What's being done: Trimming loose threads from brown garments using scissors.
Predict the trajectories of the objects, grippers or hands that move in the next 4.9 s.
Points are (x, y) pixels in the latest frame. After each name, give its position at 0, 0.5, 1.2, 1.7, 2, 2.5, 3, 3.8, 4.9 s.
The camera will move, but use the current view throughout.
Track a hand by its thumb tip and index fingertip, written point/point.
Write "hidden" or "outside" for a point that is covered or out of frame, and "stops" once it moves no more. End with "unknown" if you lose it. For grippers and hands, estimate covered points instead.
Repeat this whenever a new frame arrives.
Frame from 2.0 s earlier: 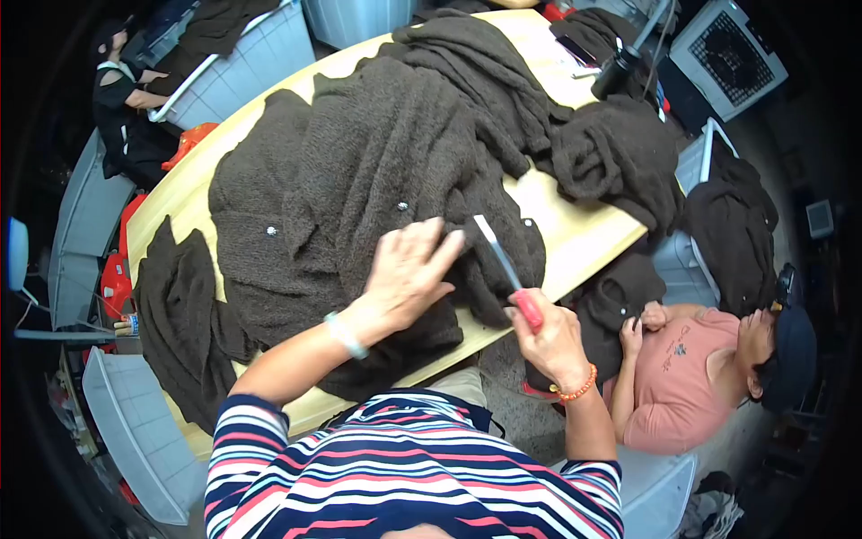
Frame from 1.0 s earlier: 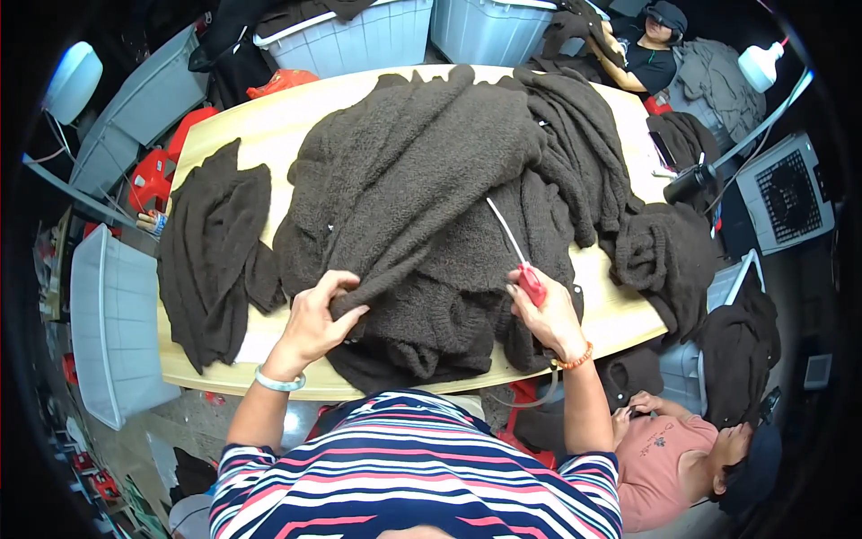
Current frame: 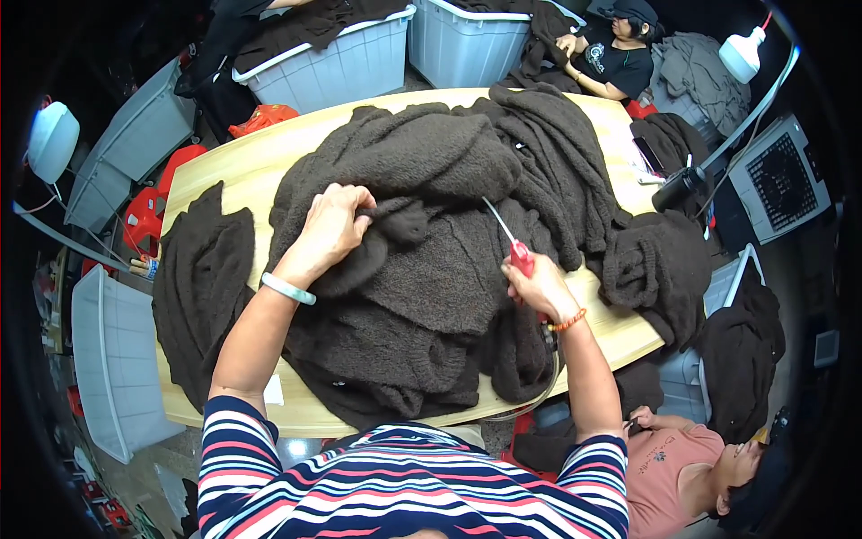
red-handled blade tool with hose: (516, 245) (455, 88) (495, 195) (517, 251) (478, 263) (512, 282) (420, 324) (402, 290) (476, 263)
brown knit cardigan: (397, 175) (389, 201) (360, 220) (386, 217) (378, 221) (377, 219) (378, 225) (369, 221) (384, 211)
left hand: (364, 221)/(366, 205) (324, 253)/(340, 227) (411, 282)/(423, 228) (350, 221)/(354, 211) (419, 257)/(384, 191) (391, 229)/(390, 190) (346, 238)/(352, 229) (339, 255)/(344, 246) (367, 203)/(357, 186)
right hand: (503, 268)/(507, 270) (439, 118)/(454, 133) (480, 220)/(479, 210) (509, 275)/(506, 258) (475, 285)/(473, 268) (507, 305)/(507, 287) (435, 341)/(444, 325) (417, 306)/(431, 296) (473, 284)/(482, 276)

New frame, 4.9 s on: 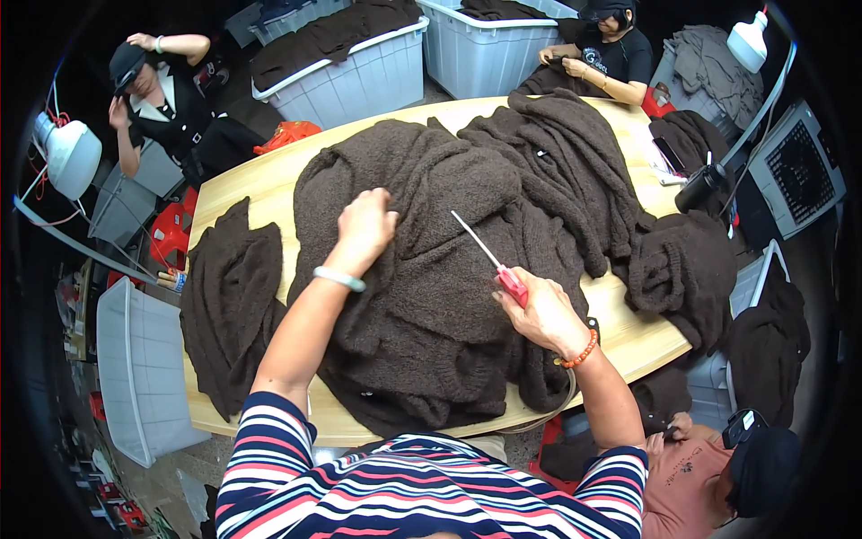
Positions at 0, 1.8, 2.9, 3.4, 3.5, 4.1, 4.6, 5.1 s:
red-handled blade tool with hose: (502, 271) (412, 306) (446, 267) (467, 267) (474, 262) (500, 270) (566, 301) (548, 373)
brown knit cardigan: (411, 222) (403, 217) (387, 220) (252, 248) (208, 259) (204, 310) (228, 325) (228, 325)
brown knit cardigan: (418, 357) (418, 357) (418, 357) (418, 357) (418, 357) (418, 357) (392, 282) (406, 277)
left hand: (393, 214)/(383, 198) (351, 228)/(353, 213) (358, 321)/(310, 285) (168, 307)/(153, 290) (99, 329)/(90, 317) (163, 236)/(155, 228) (512, 234)/(514, 235) (453, 345)/(446, 309)
right hand: (500, 292)/(509, 284) (426, 325)/(433, 312) (450, 300)/(455, 270) (474, 303)/(477, 279) (474, 300)/(477, 279) (502, 308)/(501, 295) (556, 331)/(556, 311) (565, 395)/(556, 372)

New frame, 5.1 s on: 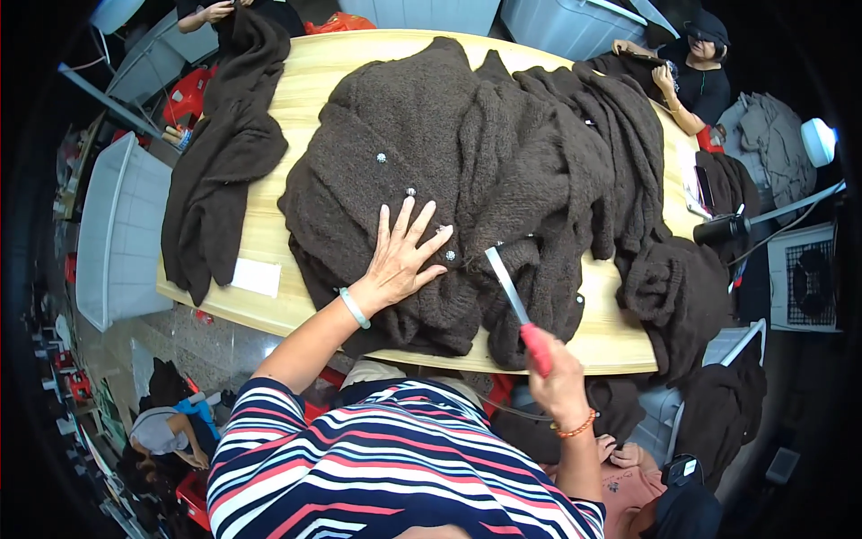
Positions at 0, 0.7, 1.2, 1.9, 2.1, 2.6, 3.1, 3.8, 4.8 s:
red-handled blade tool with hose: (527, 327) (433, 204) (481, 284) (539, 245) (578, 218) (503, 147) (598, 195) (584, 189) (466, 248)
brown knit cardigan: (418, 182) (415, 172) (420, 178) (430, 191) (428, 189) (420, 182) (427, 173) (426, 174) (399, 177)
left hand: (441, 267)/(447, 227) (449, 275)/(458, 242) (444, 276)/(456, 246) (510, 327)/(524, 307) (470, 277)/(474, 237) (473, 218)/(475, 192) (477, 172)/(491, 138) (510, 215)/(489, 169) (395, 203)/(394, 193)
right hand: (535, 357)/(535, 329) (460, 245)/(466, 237) (500, 324)/(506, 314) (538, 281)/(540, 263) (565, 252)/(566, 243) (494, 183)/(485, 172) (577, 208)/(578, 199) (565, 212)/(566, 197) (486, 286)/(490, 272)

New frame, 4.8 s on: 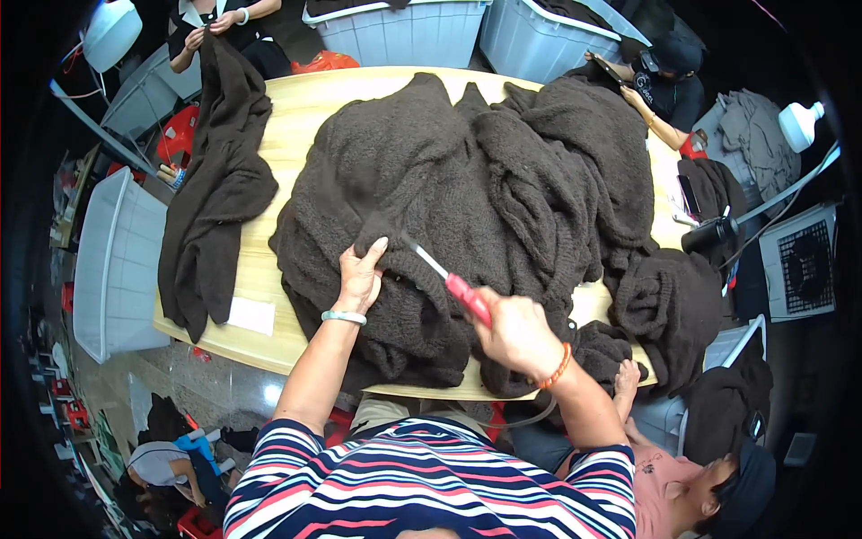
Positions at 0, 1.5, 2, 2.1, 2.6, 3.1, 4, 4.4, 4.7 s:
red-handled blade tool with hose: (451, 280) (471, 253) (436, 235) (462, 235) (466, 230) (389, 204) (443, 302) (499, 296) (513, 317)
brown knit cardigan: (384, 216) (415, 192) (423, 190) (418, 196) (390, 202) (423, 201) (386, 216) (376, 213) (373, 218)
left hand: (382, 241)/(381, 231) (405, 179)/(404, 175) (376, 181)/(378, 163) (379, 172)/(384, 153) (316, 166)/(319, 136) (335, 186)/(346, 157) (378, 221)/(376, 193) (409, 311)/(429, 255) (416, 306)/(431, 271)
right hand: (473, 316)/(476, 302) (479, 288)/(484, 278) (454, 276)/(461, 267) (472, 273)/(477, 265) (480, 266)/(481, 259) (428, 250)/(430, 247) (476, 329)/(478, 315) (509, 327)/(511, 316) (524, 347)/(524, 339)

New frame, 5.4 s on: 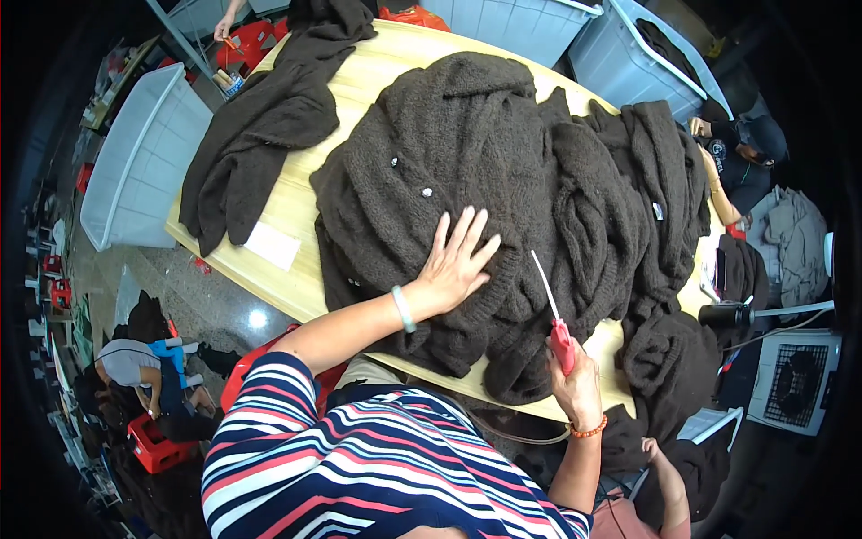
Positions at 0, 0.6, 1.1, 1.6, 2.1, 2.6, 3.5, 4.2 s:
red-handled blade tool with hose: (559, 323) (456, 234) (529, 356) (529, 371) (439, 350) (600, 382) (741, 389) (640, 378)
brown knit cardigan: (438, 189) (437, 179) (434, 181) (460, 171) (463, 182) (319, 141) (778, 358) (670, 356)
brown knit cardigan: hidden hidden hidden hidden hidden (488, 298) (488, 298) (457, 205)
left hand: (486, 275)/(500, 236) (479, 281)/(494, 248) (469, 298)/(483, 258) (470, 222)/(469, 218) (407, 199)/(441, 183) unknown
right hand: (554, 354)/(555, 342) (481, 279)/(487, 273) (536, 385)/(543, 380) (534, 401)/(538, 393) (459, 389)/(461, 369) (335, 327)/(341, 306) (741, 402)/(741, 405) (612, 396)/(626, 378)

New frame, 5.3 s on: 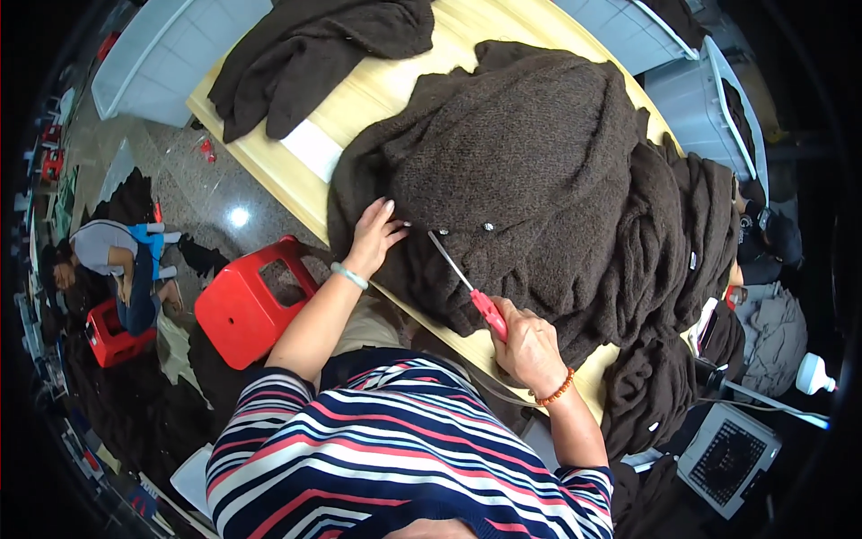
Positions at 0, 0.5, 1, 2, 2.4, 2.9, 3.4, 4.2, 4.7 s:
red-handled blade tool with hose: (475, 294) (456, 298) (479, 292) (502, 285) (518, 285) (536, 284) (532, 284) (506, 283) (492, 279)
left hand: (388, 205)/(390, 198) (383, 204)/(385, 195) (397, 212)/(403, 205) (433, 201)/(436, 198) (444, 211)/(447, 207) (473, 185)/(475, 189) (467, 197)/(471, 201) (432, 196)/(435, 198) (426, 199)/(431, 203)
right hand: (497, 329)/(495, 301) (482, 330)/(482, 308) (497, 325)/(497, 300) (515, 320)/(516, 302) (528, 323)/(531, 310) (540, 322)/(543, 308) (538, 321)/(542, 310) (519, 320)/(523, 306) (512, 314)/(515, 303)

